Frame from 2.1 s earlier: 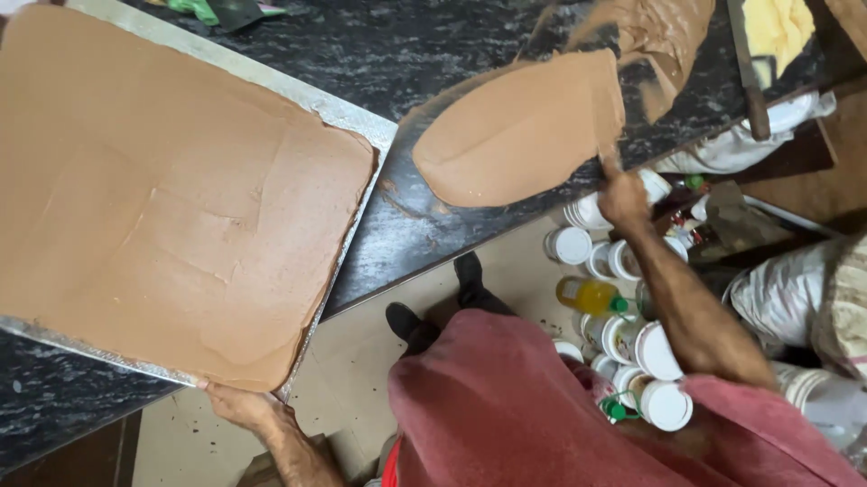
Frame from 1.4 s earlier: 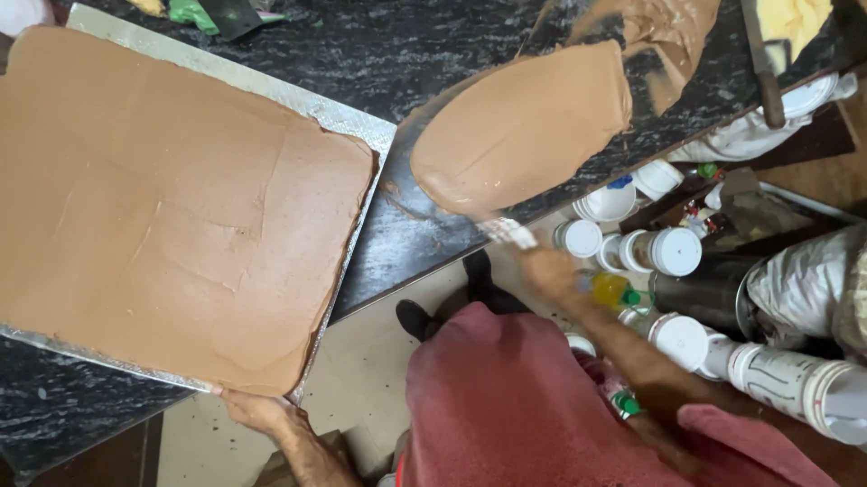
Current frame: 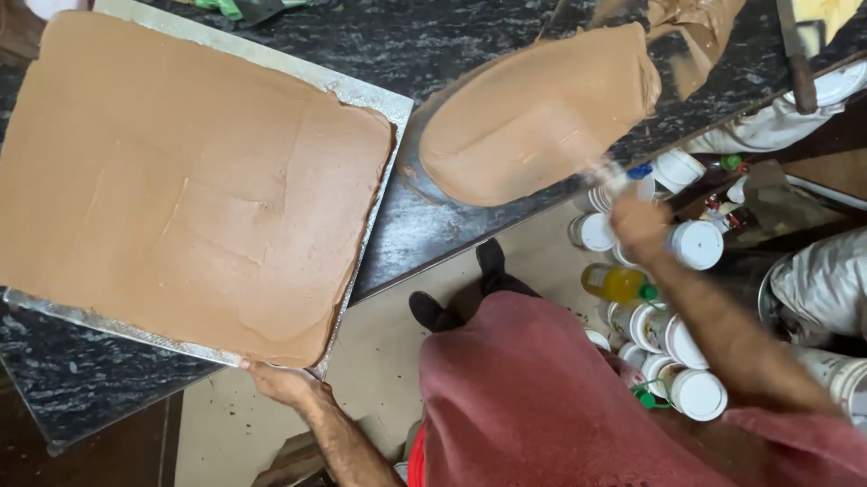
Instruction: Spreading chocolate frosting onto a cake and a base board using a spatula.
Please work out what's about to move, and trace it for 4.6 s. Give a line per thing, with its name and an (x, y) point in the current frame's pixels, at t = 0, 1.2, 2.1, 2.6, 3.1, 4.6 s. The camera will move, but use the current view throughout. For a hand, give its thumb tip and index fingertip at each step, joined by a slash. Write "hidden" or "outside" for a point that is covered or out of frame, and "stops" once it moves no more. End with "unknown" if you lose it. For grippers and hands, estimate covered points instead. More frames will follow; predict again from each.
chocolate-frosted cake on silver board: (194, 187) (229, 227) (203, 197) (208, 209) (240, 223) (204, 194)
long metal spatula with blue handle: (596, 165) (674, 110) (558, 136) (650, 86) (477, 230) (488, 190)
left hand: (241, 365)/(249, 342) (225, 377)/(231, 360) (178, 355)/(200, 338) (190, 360)/(202, 351) (178, 358)/(198, 335) (238, 360)/(247, 336)
right hand: (598, 216)/(595, 204) (678, 153)/(690, 124) (570, 183)/(566, 144) (646, 137)/(661, 115) (503, 255)/(496, 229) (536, 223)/(533, 214)

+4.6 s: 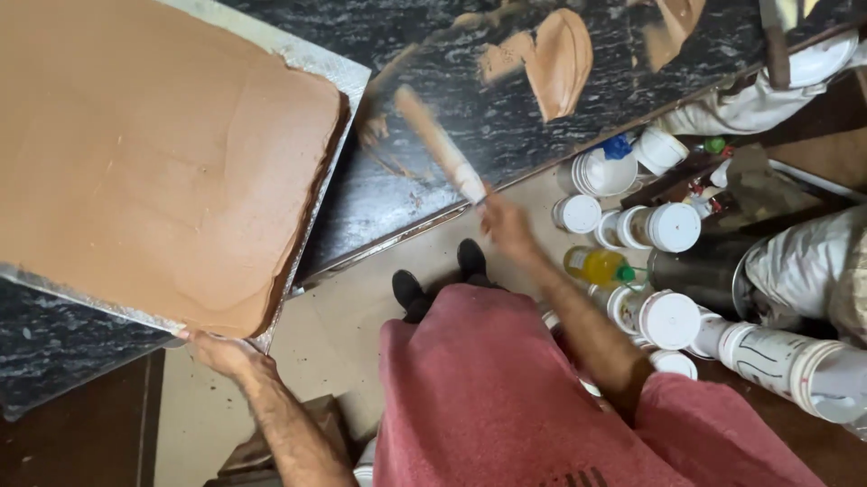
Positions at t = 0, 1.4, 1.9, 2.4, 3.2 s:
chocolate-frosted cake on silver board: (142, 156) (200, 218) (209, 245) (218, 273) (77, 170)
long metal spatula with blue handle: (452, 160) (518, 145) (610, 89) (557, 172) outside
right hand: (500, 194)/(498, 185) (536, 193)/(538, 201) (653, 137)/(642, 112) (585, 198)/(569, 186) outside

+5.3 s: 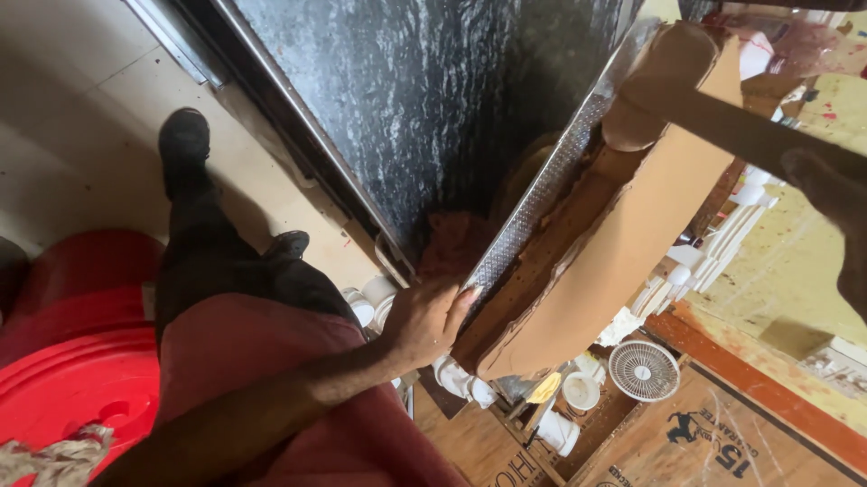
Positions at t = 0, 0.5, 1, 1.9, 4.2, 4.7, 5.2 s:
chocolate-frosted cake on silver board: (616, 216) (606, 240) (576, 282) (444, 232) (589, 232) (573, 250) (566, 278)
left hand: (465, 293)/(471, 293) (464, 290)/(457, 296) (406, 321)/(430, 306) (346, 319)/(356, 288) (432, 331)/(431, 332) (426, 330)/(428, 321) (386, 321)/(394, 302)

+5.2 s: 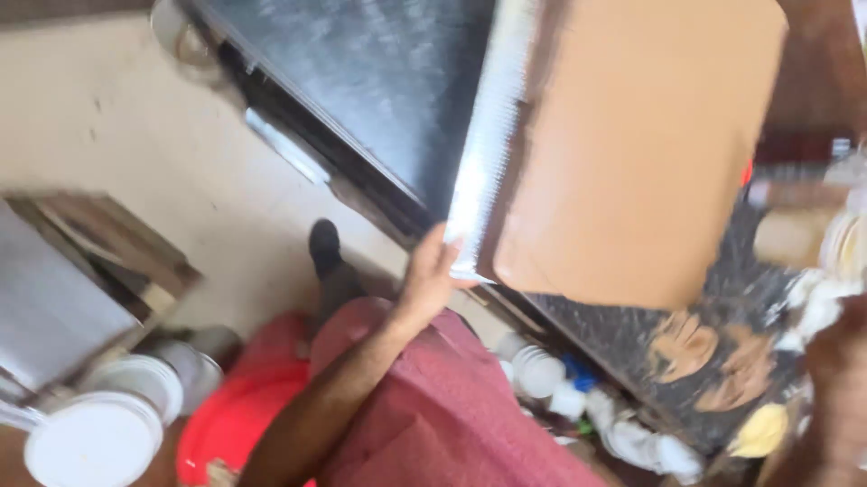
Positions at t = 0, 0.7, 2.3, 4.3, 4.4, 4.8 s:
chocolate-frosted cake on silver board: (630, 142) (514, 136) (622, 101) (675, 110) (660, 144) (560, 125)
long metal spatula with blue handle: hidden (650, 378) hidden hidden hidden (692, 381)
left hand: (460, 242)/(467, 230) (408, 210)/(403, 192) (504, 209)/(509, 186) (500, 216)/(503, 195) (478, 221)/(478, 198) (442, 205)/(445, 185)

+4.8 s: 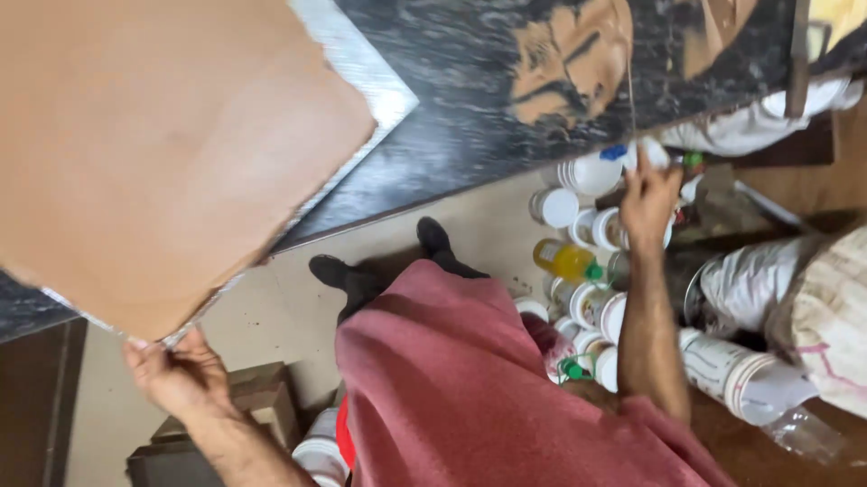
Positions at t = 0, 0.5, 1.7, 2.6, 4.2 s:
chocolate-frosted cake on silver board: (163, 135) (152, 133) (136, 158) outside outside
long metal spatula with blue handle: (633, 115) (624, 127) (493, 44) (33, 227) outside
left hand: (143, 334)/(133, 317) (151, 334)/(130, 314) (155, 328)/(156, 301) (113, 309)/(120, 276) outside/(46, 261)
right hand: (629, 172)/(640, 149) (625, 170)/(632, 153) (549, 124)/(532, 83) outside outside

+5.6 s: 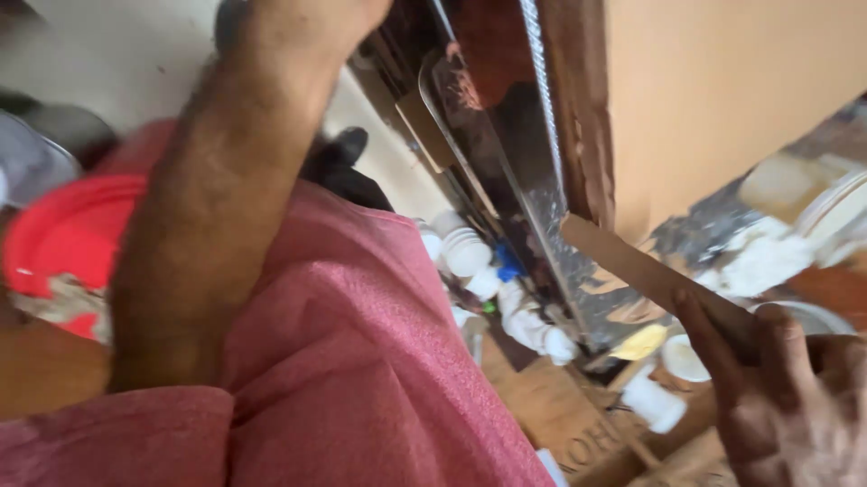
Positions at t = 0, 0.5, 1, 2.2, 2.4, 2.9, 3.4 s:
chocolate-frosted cake on silver board: hidden outside (726, 37) outside outside outside outside
long metal spatula with blue handle: (657, 280) (581, 285) (538, 238) (580, 289) (544, 245) (563, 307) (535, 296)
right hand: (748, 355)/(694, 295) (541, 331)/(563, 308) (499, 280)/(516, 273) (530, 283)/(560, 284) (495, 261)/(519, 254) (528, 338)/(547, 325) (525, 322)/(533, 304)

